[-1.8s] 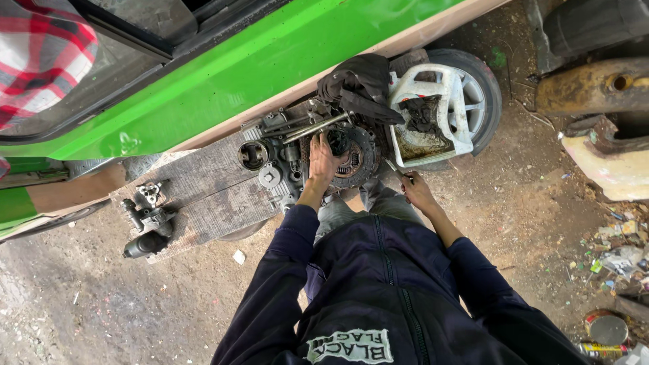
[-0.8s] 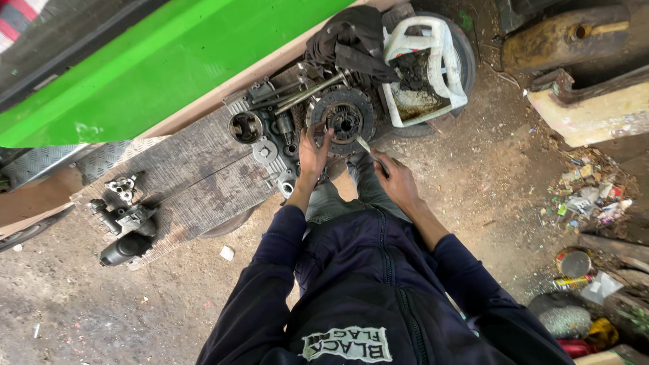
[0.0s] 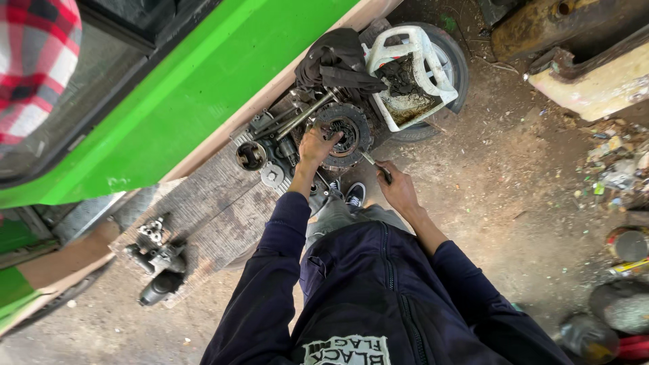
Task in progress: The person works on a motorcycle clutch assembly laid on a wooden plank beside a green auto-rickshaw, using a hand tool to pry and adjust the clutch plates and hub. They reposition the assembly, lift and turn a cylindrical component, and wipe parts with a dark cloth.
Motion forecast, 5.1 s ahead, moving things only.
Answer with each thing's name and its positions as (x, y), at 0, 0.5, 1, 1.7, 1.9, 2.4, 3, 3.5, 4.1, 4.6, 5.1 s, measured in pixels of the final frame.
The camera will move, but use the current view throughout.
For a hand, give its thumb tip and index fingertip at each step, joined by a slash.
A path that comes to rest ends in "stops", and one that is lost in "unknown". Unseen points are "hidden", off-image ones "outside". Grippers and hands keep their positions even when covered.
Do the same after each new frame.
small black-handled brush tool: (377, 167) (375, 166) (377, 172) (376, 163) (372, 168) (348, 173) (322, 184) (309, 168) (321, 149) (317, 126) (317, 128)
left hand: (342, 133)/(324, 122) (346, 154)/(336, 134) (347, 178)/(334, 158) (338, 194)/(328, 181) (332, 190)/(323, 179) (325, 195)/(316, 180) (312, 195)/(304, 180) (303, 198)/(298, 183) (302, 188)/(297, 176) (308, 190)/(303, 178) (314, 174)/(306, 173)
right hand: (376, 171)/(376, 161) (378, 174)/(375, 164) (380, 174)/(378, 165) (378, 170)/(378, 162) (373, 176)/(373, 170) (350, 186)/(348, 169) (325, 187)/(325, 170) (304, 175)/(302, 163) (319, 154)/(320, 140) (319, 130)/(321, 123) (311, 130)/(316, 127)

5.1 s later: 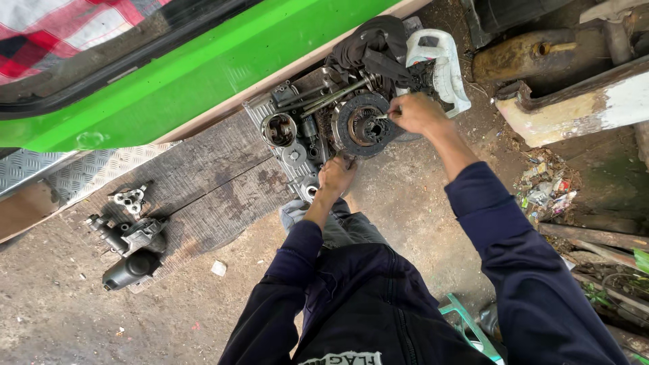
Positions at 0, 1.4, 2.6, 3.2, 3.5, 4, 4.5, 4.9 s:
small black-handled brush tool: (388, 116) (390, 115) (390, 119) (415, 129) (411, 138) (409, 153) (425, 148) (423, 142)
left hand: (360, 161)/(345, 159) (353, 170)/(341, 160) (341, 177)/(329, 167) (350, 183)/(341, 174) (354, 182)/(347, 173) (359, 161)/(354, 154) (391, 146)/(385, 133) (397, 143)/(387, 127)
right hand: (384, 117)/(384, 115) (390, 113)/(388, 110) (387, 121)/(386, 119) (412, 129)/(413, 126) (410, 140)/(408, 138) (416, 160)/(412, 156) (428, 156)/(423, 149) (429, 148)/(424, 143)

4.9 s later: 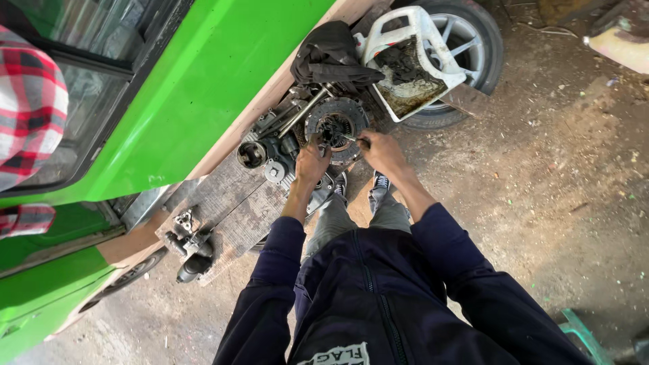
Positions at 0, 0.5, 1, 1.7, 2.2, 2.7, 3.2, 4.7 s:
small black-handled brush tool: (357, 140) (357, 133) (356, 130) (344, 133) (330, 137) (310, 122) (320, 123) hidden
left hand: (329, 147)/(319, 133) (331, 150)/(318, 131) (329, 145)/(318, 126) (280, 134)/(312, 129) (259, 133)/(290, 119) (244, 137)/(272, 123) (268, 127)/(290, 121) (286, 122)/(297, 118)
right hand: (363, 145)/(361, 141) (362, 134)/(361, 131) (359, 136)/(358, 131) (347, 136)/(349, 134) (331, 137)/(333, 134) (313, 124)/(314, 125) (323, 128)/(324, 123) (354, 94)/(363, 76)

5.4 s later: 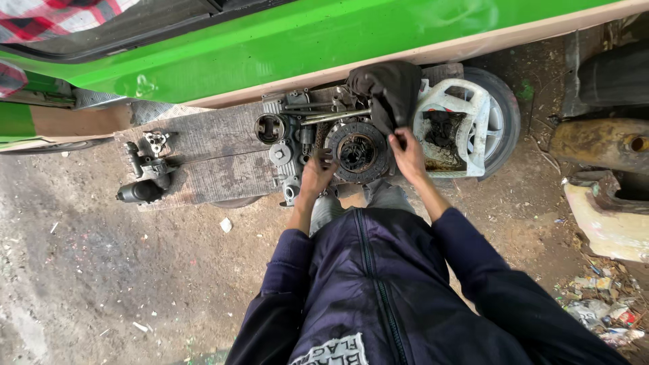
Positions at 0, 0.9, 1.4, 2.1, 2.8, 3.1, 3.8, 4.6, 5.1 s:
dark metal cylindrical component: (355, 153) (356, 151) (332, 146) (353, 134) (374, 118) (399, 119) (424, 126) (414, 132) (381, 129)
dark cloth: (387, 93) (384, 111) (386, 117) (394, 114) (380, 93) (379, 103) (373, 110) (367, 107) (375, 106)
left hand: (339, 161)/(327, 149) (361, 176)/(345, 139) (346, 151)/(327, 142) (347, 139)/(345, 137) (376, 142)/(351, 116) (363, 152)/(366, 144) (363, 135)/(368, 122) (368, 140)/(376, 122) (369, 136)/(373, 124)
right hand: (390, 138)/(393, 135) (387, 141)/(383, 139) (414, 142)/(390, 144) (407, 139)/(397, 135) (397, 115)/(391, 102) (426, 107)/(390, 106) (458, 118)/(420, 111) (435, 127)/(412, 115) (382, 155)/(405, 112)

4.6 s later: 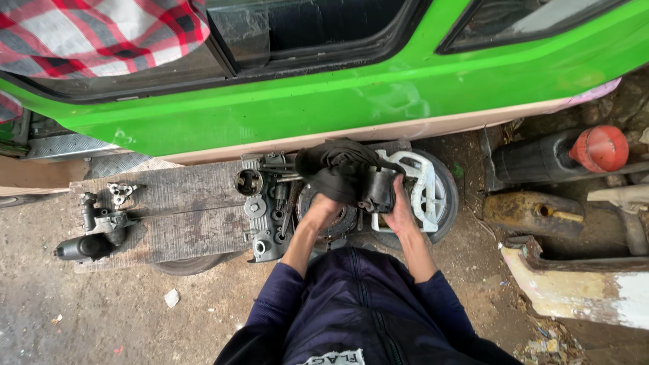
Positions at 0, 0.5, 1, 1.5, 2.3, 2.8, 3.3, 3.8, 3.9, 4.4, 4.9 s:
dark metal cylindrical component: (380, 189) (353, 186) (345, 187) (341, 184) (345, 190) (339, 192) (339, 191) (333, 193) (332, 193) (337, 193) (326, 189)
left hand: (345, 189)/(351, 176) (343, 191)/(345, 181) (338, 188)/(337, 178) (336, 192)/(334, 179) (333, 188)/(330, 182) (331, 187)/(328, 182) (327, 190)/(330, 186) (323, 184)/(337, 181) (322, 183)/(338, 180) (320, 181)/(338, 182) (305, 178)/(327, 175)
right hand: (400, 179)/(379, 173) (361, 197)/(376, 167) (363, 192)/(372, 169) (343, 205)/(348, 176) (349, 181)/(350, 177) (341, 192)/(344, 188) (346, 181)/(350, 181) (340, 189)/(345, 190) (341, 187)/(345, 187) (349, 170)/(353, 171) (364, 180)/(364, 179)

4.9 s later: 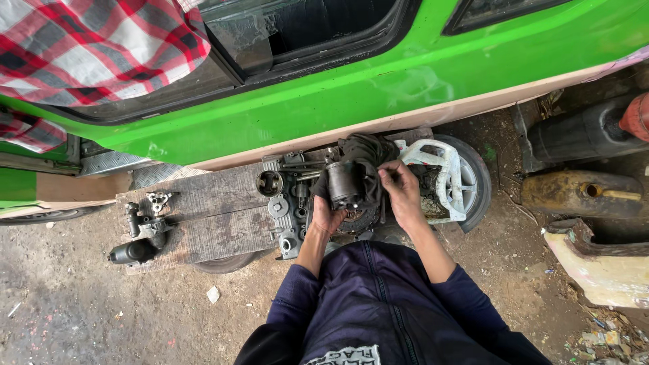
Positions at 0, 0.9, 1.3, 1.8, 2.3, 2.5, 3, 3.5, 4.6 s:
dark metal cylindrical component: (344, 184) (353, 186) (355, 186) (360, 191) (357, 182) (355, 180) (362, 184) (362, 191) (373, 190)
dark cloth: (363, 162) (345, 161) (350, 161) (348, 165) (340, 166) (341, 162) (343, 166) stops
left hand: (321, 174)/(344, 170) (333, 182)/(343, 173) (339, 185)/(350, 180) (348, 191)/(353, 191) (344, 189)/(343, 178) (340, 186)/(347, 174) (354, 190)/(353, 177) (346, 183)/(355, 181) (359, 191)/(370, 186)
right hand: (379, 172)/(379, 171) (368, 169)/(369, 167) (364, 187)/(366, 184) (354, 184)/(359, 179) (361, 168)/(365, 167) (369, 168)/(374, 155) (365, 214)/(360, 160) (367, 218)/(364, 170) (378, 221)/(378, 167)

